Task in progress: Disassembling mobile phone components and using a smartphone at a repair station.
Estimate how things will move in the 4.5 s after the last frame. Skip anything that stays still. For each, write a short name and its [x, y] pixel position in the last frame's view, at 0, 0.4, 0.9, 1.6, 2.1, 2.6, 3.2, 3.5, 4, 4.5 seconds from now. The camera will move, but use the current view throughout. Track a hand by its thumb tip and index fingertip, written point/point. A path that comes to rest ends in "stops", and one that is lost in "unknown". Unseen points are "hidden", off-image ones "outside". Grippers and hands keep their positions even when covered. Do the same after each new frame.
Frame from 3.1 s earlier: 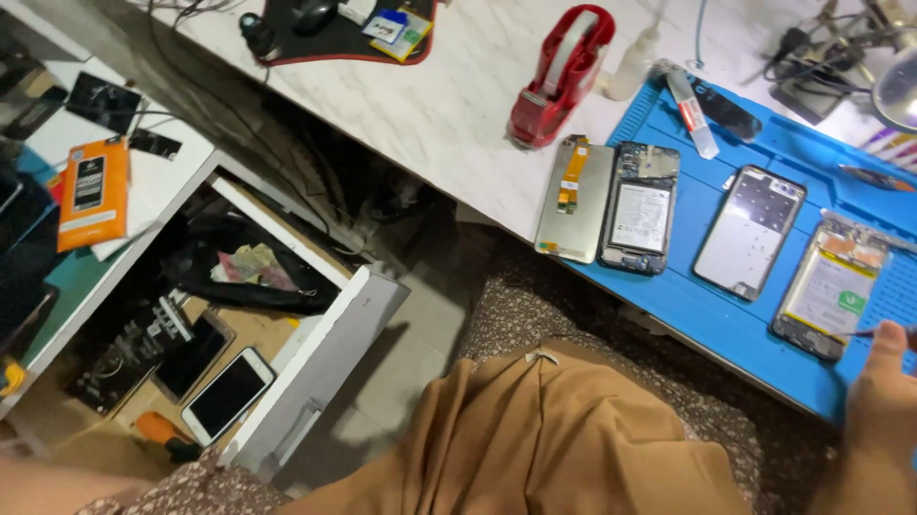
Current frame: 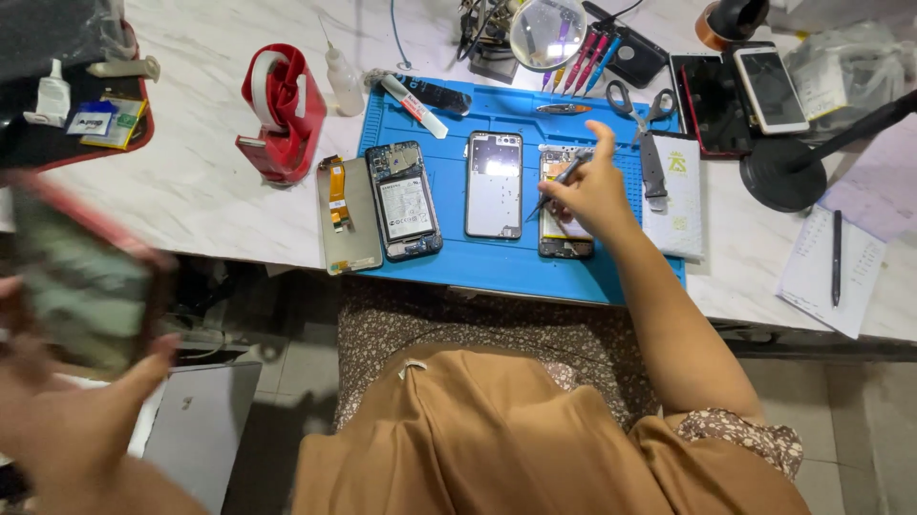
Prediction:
smartphone in brown-orange case: [86, 272] [502, 163] [558, 183] [539, 204] stops
precision screwdriver: [562, 179] [548, 169] [526, 153] hidden hidden hidden hidden hidden hidden hidden
left hand: [165, 337]/[24, 285] [494, 223]/[448, 159] [546, 245]/[497, 178] [510, 226]/[503, 191] [517, 230]/[503, 194] [534, 231]/[504, 193] [514, 233]/[494, 184] [515, 238]/[507, 199] [524, 246]/[521, 208] [522, 245]/[517, 202]
right hand: [540, 190]/[587, 124] [559, 179]/[558, 145] [544, 238]/[590, 174] [541, 246]/[564, 185] [537, 252]/[565, 189] [544, 252]/[567, 197] [553, 241]/[568, 183] [556, 241]/[566, 184] [553, 243]/[565, 188] [516, 267]/[565, 181]

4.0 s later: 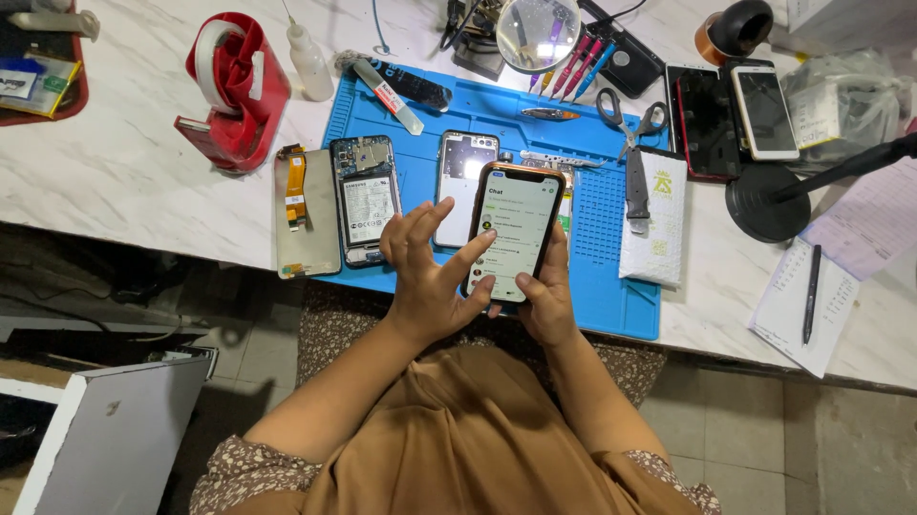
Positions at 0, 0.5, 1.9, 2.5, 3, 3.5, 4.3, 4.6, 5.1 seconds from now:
smartphone in brown-orange case: [513, 235] [512, 230] [510, 232] [507, 230] [508, 229] [508, 230] [512, 229] [510, 231] [469, 247]
left hand: [493, 275]/[492, 233] [491, 274]/[489, 227] [481, 293]/[474, 236] [304, 200]/[293, 174] [302, 227]/[296, 214] [256, 234]/[269, 224] [284, 164]/[278, 138] [273, 172]/[270, 159] [271, 231]/[289, 230]
right hand: [526, 271]/[544, 211] [484, 293]/[544, 204] [504, 295]/[543, 210] [503, 299]/[545, 210] [503, 298]/[543, 208] [503, 300]/[542, 212] [507, 298]/[548, 211] [506, 300]/[547, 211] [475, 318]/[504, 219]

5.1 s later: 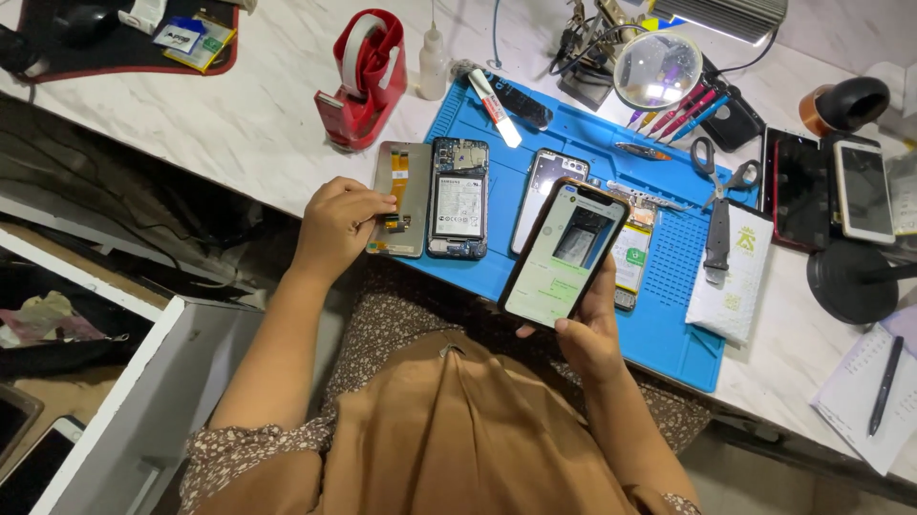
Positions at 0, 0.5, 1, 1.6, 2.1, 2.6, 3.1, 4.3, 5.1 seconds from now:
smartphone in brown-orange case: [565, 257] [515, 249] [486, 242] [410, 252] [371, 266] [374, 258] [389, 255] stops
phone display panel with orange flex cable: [400, 199] [366, 180] stops
left hand: [376, 207]/[394, 210] [363, 194]/[375, 189] [367, 194]/[369, 173] [371, 196]/[381, 180] [357, 191]/[365, 164] [338, 182]/[349, 156] [314, 171]/[320, 143] [300, 246]/[338, 211] [302, 251]/[340, 213]
right hand: [557, 325]/[603, 239] [520, 336]/[558, 231] [490, 329]/[524, 222] [421, 327]/[433, 227] [378, 351]/[392, 248] [378, 330]/[398, 232] [389, 320]/[414, 228] [385, 309]/[412, 221] [389, 316]/[415, 226]

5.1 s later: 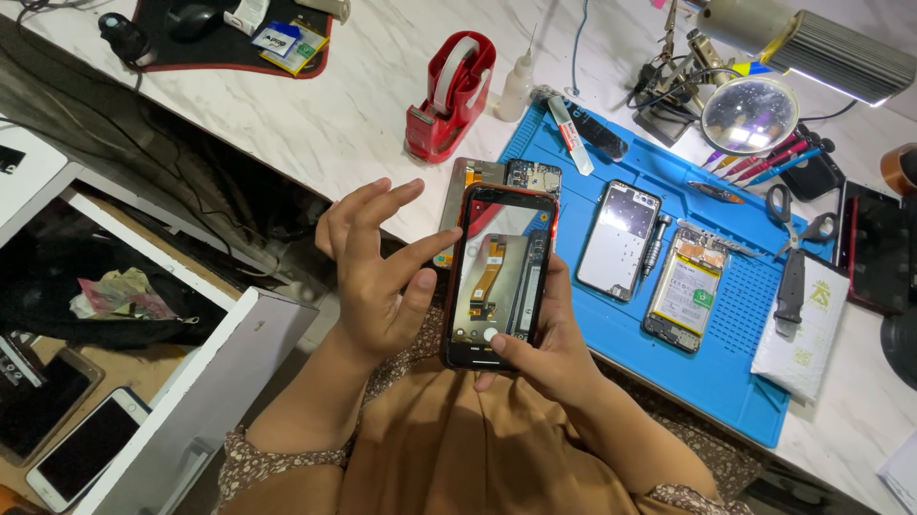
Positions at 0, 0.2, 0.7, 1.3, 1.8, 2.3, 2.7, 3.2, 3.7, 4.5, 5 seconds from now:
smartphone in brown-orange case: [499, 278] [500, 280] [505, 286] [504, 291] [504, 290] [509, 292] [511, 294] [515, 297] [517, 297] [524, 291] [527, 287]
left hand: [429, 272]/[459, 237] [431, 276]/[460, 241] [433, 283]/[463, 246] [431, 291]/[462, 250] [431, 292]/[460, 248] [438, 295]/[466, 250] [457, 298]/[478, 247] [483, 304]/[494, 230] [482, 306]/[496, 234] [491, 333]/[508, 261] [511, 400]/[520, 345]
right hand: [491, 342]/[525, 255] [493, 342]/[528, 252] [497, 349]/[531, 259] [497, 357]/[532, 265] [517, 378]/[537, 267] [523, 391]/[543, 275] [529, 391]/[546, 274] [533, 395]/[552, 279] [521, 378]/[562, 273] [534, 348]/[564, 269] [534, 356]/[562, 267]

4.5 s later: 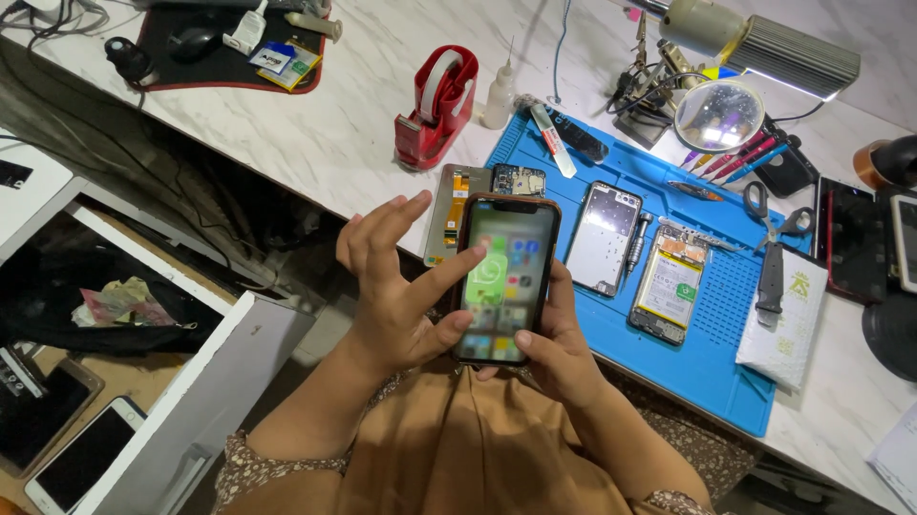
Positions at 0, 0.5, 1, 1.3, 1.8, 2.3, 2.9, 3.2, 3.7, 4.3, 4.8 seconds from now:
smartphone in brown-orange case: [506, 280] [508, 277] [510, 274] [514, 274] [515, 275] [516, 275] [524, 278] [531, 279] [547, 285] [555, 289] [554, 293]
left hand: [470, 313]/[485, 247] [493, 381]/[502, 330] [453, 382]/[476, 328] [458, 367]/[479, 317] [466, 363]/[484, 318] [472, 394]/[497, 343] [467, 372]/[489, 326] [465, 373]/[490, 325] [471, 379]/[499, 329] [482, 385]/[506, 334] [480, 389]/[505, 338]
right hand: [516, 334]/[543, 259] [516, 342]/[540, 257] [512, 346]/[542, 254] [518, 347]/[545, 255] [521, 351]/[545, 253] [527, 352]/[549, 257] [534, 356]/[553, 257] [539, 358]/[563, 257] [555, 363]/[585, 264] [564, 367]/[590, 269] [564, 370]/[588, 274]

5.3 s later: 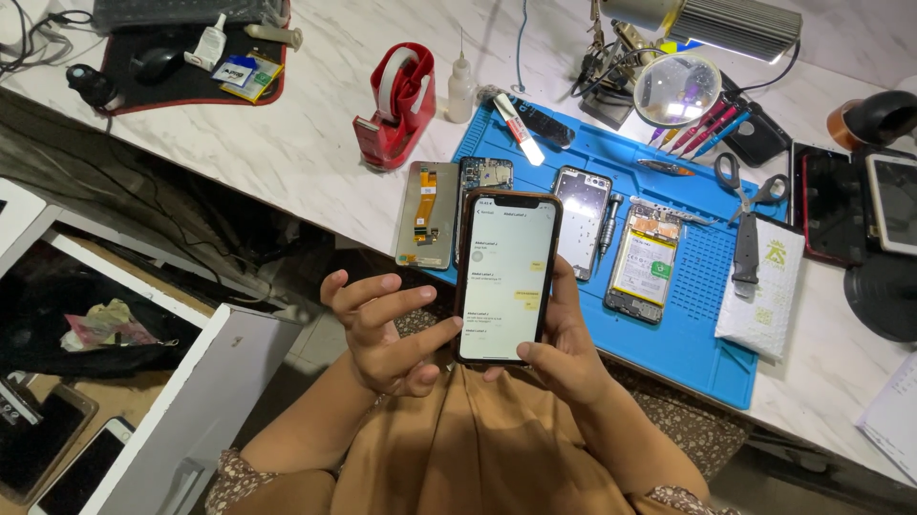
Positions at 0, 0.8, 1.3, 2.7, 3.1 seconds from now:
left hand: [434, 381]/[461, 334] [433, 383]/[464, 334] [434, 381]/[462, 335] [452, 307]/[458, 247] [460, 306]/[468, 252]

